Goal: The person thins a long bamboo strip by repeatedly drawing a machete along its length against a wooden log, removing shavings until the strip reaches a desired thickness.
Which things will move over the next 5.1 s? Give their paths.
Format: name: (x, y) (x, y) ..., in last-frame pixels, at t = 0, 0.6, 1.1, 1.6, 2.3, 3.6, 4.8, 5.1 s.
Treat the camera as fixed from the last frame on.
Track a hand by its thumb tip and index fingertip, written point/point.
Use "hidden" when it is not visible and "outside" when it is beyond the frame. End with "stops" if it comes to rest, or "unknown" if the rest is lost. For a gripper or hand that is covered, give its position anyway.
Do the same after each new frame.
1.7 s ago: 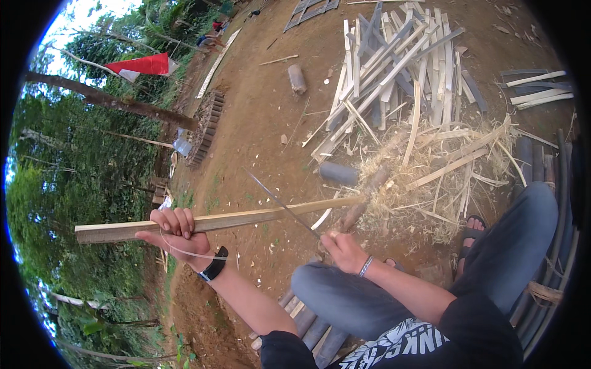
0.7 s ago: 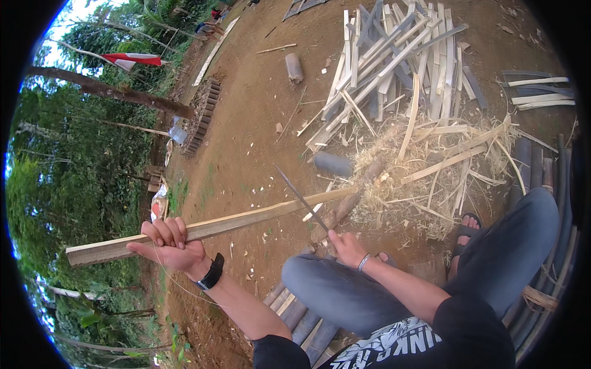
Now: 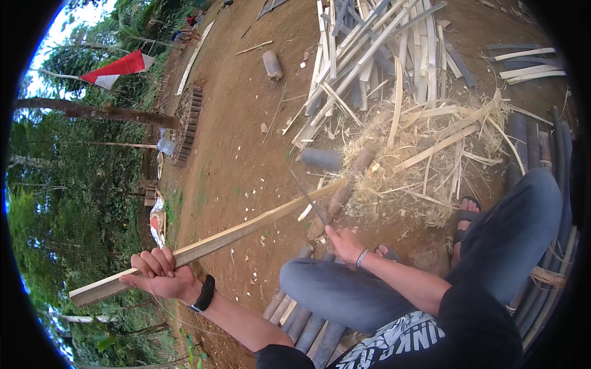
long bamboo strip: (224, 238) (231, 228) (234, 232) (235, 233) (245, 225) (253, 223) (254, 216) (249, 223)
machete: (310, 201) (311, 195) (314, 193) (310, 199) (331, 188) (323, 189) (343, 184) (295, 201)
left hand: (120, 275)/(149, 272) (117, 265)/(147, 265) (122, 277)/(152, 275) (121, 281)/(151, 279) (121, 280)/(152, 276) (119, 277)/(152, 277) (113, 265)/(144, 266) (115, 272)/(146, 272)
right hand: (327, 226)/(338, 251) (333, 220)/(344, 241) (328, 226)/(345, 245) (331, 225)/(345, 243) (338, 217)/(349, 236) (331, 218)/(341, 238) (354, 208)/(362, 227) (328, 216)/(340, 233)

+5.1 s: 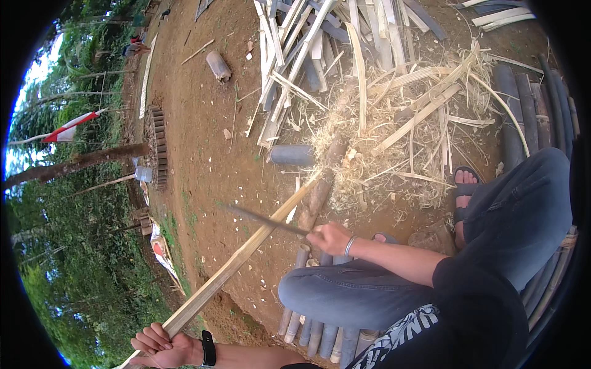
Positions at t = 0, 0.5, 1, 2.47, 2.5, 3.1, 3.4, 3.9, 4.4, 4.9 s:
long bamboo strip: (226, 271) (231, 257) (232, 252) (209, 284) (210, 283) (219, 269) (223, 266) (222, 262) (215, 266) (219, 272)
machete: (271, 222) (324, 180) (324, 184) (264, 229) (259, 233) (276, 219) (258, 236) (288, 206) (296, 203) (262, 228)
left hand: (131, 358)/(153, 351) (127, 353)/(150, 346) (119, 343)/(142, 338) (131, 351)/(155, 343) (131, 351)/(154, 343) (126, 347)/(149, 340) (125, 345)/(146, 339) (124, 343)/(145, 337) (143, 316)/(155, 300) (188, 281)/(214, 282)
right hand: (310, 230)/(328, 241) (327, 214)/(344, 229) (330, 207)/(343, 226) (293, 254)/(312, 274) (288, 259)/(309, 276) (307, 242)/(326, 258) (298, 251)/(317, 264) (310, 234)/(330, 249) (312, 228)/(332, 244) (295, 250)/(319, 263)

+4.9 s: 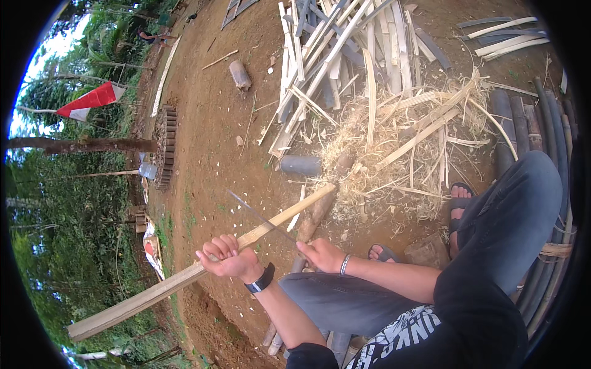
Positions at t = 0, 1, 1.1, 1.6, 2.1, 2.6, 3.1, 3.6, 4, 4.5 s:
long bamboo strip: (223, 254) (229, 235) (230, 230) (236, 239) (223, 244) (224, 242) (224, 239) (212, 242) (193, 249) (204, 251)
machete: (268, 222) (295, 209) (277, 213) (298, 208) (289, 215) (280, 219) (302, 204) (306, 200) (286, 204) (292, 203)
left hand: (191, 258)/(217, 263) (191, 240)/(212, 250) (188, 236)/(209, 246) (194, 249)/(213, 256) (192, 247)/(211, 255) (193, 246)/(212, 254) (192, 240)/(212, 249) (195, 235)/(213, 244) (104, 261)/(125, 263) (106, 272)/(130, 281)
right hand: (298, 245)/(318, 263) (318, 228)/(330, 250) (309, 236)/(326, 255) (320, 232)/(333, 252) (312, 240)/(328, 262) (312, 238)/(326, 260) (319, 230)/(331, 253) (322, 223)/(335, 246) (308, 225)/(326, 246) (316, 224)/(331, 248)

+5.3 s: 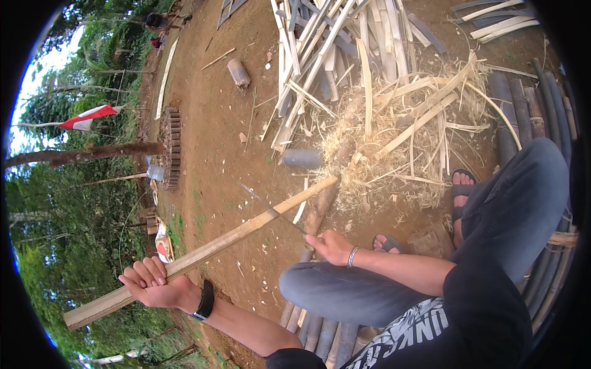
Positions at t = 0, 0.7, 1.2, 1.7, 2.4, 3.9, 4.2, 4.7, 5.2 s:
long bamboo strip: (220, 244) (226, 249) (231, 246) (234, 244) stops
machete: (278, 214) (294, 204) (287, 213) (295, 204) (295, 204) (270, 221) (305, 200) (304, 202) (308, 199)
left hand: (120, 280)/(145, 289) (127, 293)/(150, 300) (127, 290)/(149, 298) (128, 291)/(149, 299) (128, 292)/(147, 300) (135, 287)/(152, 294) (136, 288)/(152, 295) (135, 287)/(150, 294) (130, 283)/(145, 291)
right hand: (310, 233)/(332, 252) (311, 232)/(334, 248) (315, 233)/(337, 248) (316, 227)/(334, 245) (319, 223)/(338, 238) (303, 234)/(324, 250) (322, 219)/(336, 239) (327, 221)/(345, 237) (331, 217)/(347, 232)

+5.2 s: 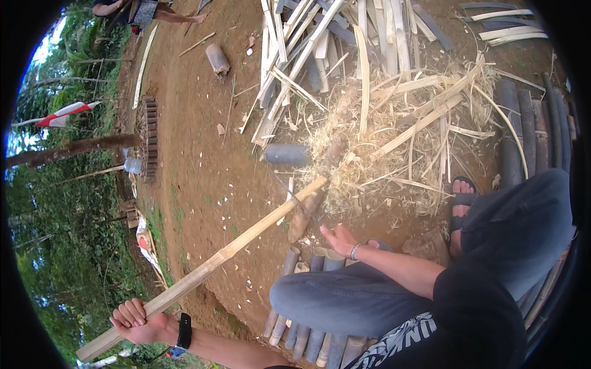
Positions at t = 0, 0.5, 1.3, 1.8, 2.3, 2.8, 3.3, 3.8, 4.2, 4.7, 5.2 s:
long bamboo strip: (219, 257) (204, 262) (120, 294) (110, 262) (118, 259) (135, 237) (188, 257) (233, 276) (231, 267) (234, 265) (233, 278)
machete: (297, 200) (301, 211) (290, 197) (286, 192) (297, 187) (315, 183) (332, 187) (308, 197) (303, 204) (296, 214) (273, 231)
left hand: (110, 315)/(127, 323) (101, 306)/(120, 317) (84, 278)/(109, 292) (73, 251)/(94, 266) (76, 248)/(92, 262) (74, 241)/(88, 248) (87, 328)/(103, 300) outside/(154, 354) (134, 361)/(147, 340) (138, 365)/(152, 346) outside/(161, 359)
right hand: (323, 221)/(340, 237) (318, 233)/(338, 244) (323, 221)/(332, 243) (321, 221)/(330, 243) (323, 213)/(333, 232) (334, 212)/(344, 232) (345, 212)/(356, 235) (325, 230)/(346, 247) (329, 229)/(350, 243) (330, 243)/(338, 241) (319, 257)/(328, 256)

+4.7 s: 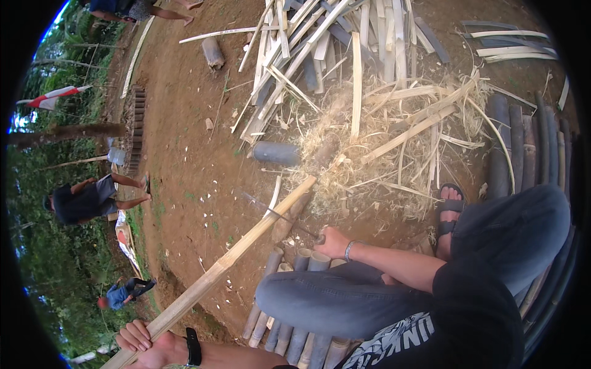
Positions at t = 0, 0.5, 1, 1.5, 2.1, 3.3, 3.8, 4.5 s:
long bamboo strip: (220, 266) (220, 279) (220, 271) (209, 268) (193, 282) (199, 279) (200, 285) (195, 288)
machete: (282, 217) (259, 232) (283, 212) (270, 223) (266, 217) (301, 200) (249, 235) (262, 218)
left hand: outside/(135, 350) outside/(146, 364) outside/(140, 357) (116, 361)/(128, 342) (106, 365)/(121, 340) outside/(121, 343) outside/(127, 351) outside/(129, 352)
right hand: (315, 246)/(323, 245) (304, 260)/(314, 260) (314, 251)/(322, 251) (306, 257)/(316, 255) (293, 263)/(302, 263) (314, 251)/(323, 251) (296, 278)/(305, 272) (304, 269)/(312, 264)

